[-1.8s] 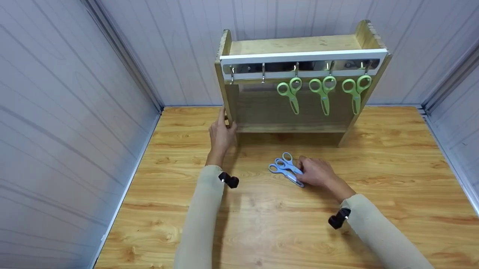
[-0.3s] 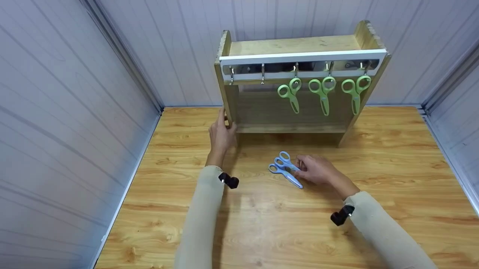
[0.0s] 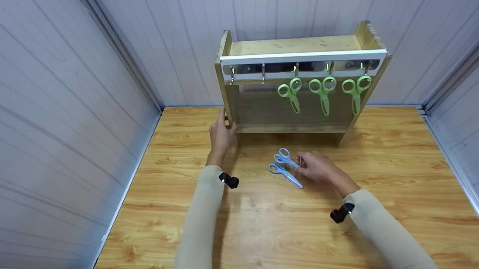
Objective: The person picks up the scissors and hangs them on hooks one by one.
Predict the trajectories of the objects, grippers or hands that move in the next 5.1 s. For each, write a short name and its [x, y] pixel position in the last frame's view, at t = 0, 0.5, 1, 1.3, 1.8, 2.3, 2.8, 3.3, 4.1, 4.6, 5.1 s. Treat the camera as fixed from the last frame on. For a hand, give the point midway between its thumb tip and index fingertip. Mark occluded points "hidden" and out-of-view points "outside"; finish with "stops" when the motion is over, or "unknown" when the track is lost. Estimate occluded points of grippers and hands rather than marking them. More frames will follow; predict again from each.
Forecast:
blue scissors: [289, 161] [288, 158] [287, 155] [287, 154] [284, 150] [285, 146] [283, 142] [280, 138] [274, 127] [271, 118] [267, 112]
right hand: [293, 167] [293, 164] [293, 160] [292, 158] [290, 156] [291, 152] [290, 147] [287, 143] [282, 133] [279, 125] [275, 118]

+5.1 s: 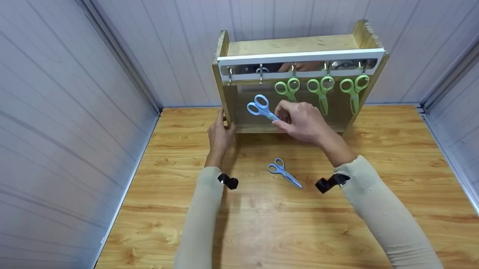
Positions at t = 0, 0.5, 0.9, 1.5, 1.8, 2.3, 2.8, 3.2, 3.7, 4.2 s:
blue scissors: [266, 112] [263, 105] [263, 100] stops
right hand: [273, 119] [270, 113] [269, 109] [268, 109] [266, 110] [267, 114] [267, 119] [267, 119] [266, 118] [269, 122]

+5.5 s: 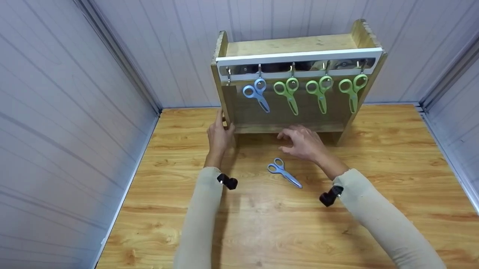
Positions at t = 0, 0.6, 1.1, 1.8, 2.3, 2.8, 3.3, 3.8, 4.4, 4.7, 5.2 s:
right hand: [277, 143] [282, 150] [283, 159] [285, 170] [285, 177] stops

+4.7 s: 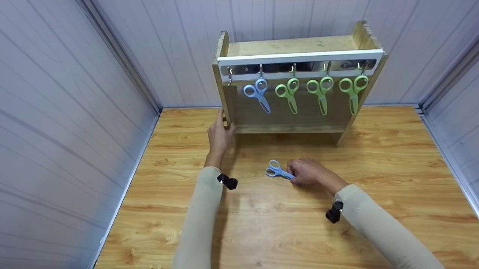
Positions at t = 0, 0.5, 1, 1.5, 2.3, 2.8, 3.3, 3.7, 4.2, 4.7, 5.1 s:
blue scissors: [282, 173] [281, 173] [281, 169] [281, 165] [279, 156] [279, 150] [277, 146] [276, 143] [272, 138] [267, 131] [263, 128]
right hand: [289, 178] [287, 177] [289, 174] [289, 170] [289, 161] [288, 156] [286, 152] [285, 148] [281, 144] [276, 138] [272, 135]

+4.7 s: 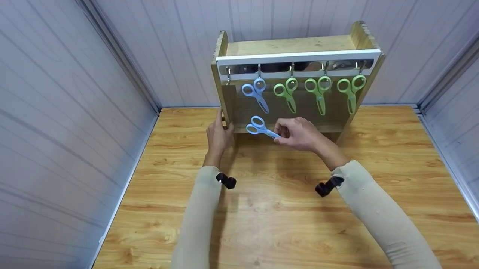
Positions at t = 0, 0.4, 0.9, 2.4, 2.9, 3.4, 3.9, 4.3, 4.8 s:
blue scissors: [265, 131] [261, 128] [256, 123] [239, 106] [236, 101] stops
right hand: [274, 137] [270, 134] [266, 129] [249, 113] [246, 110] [244, 110] [244, 111] [243, 114] [242, 117]

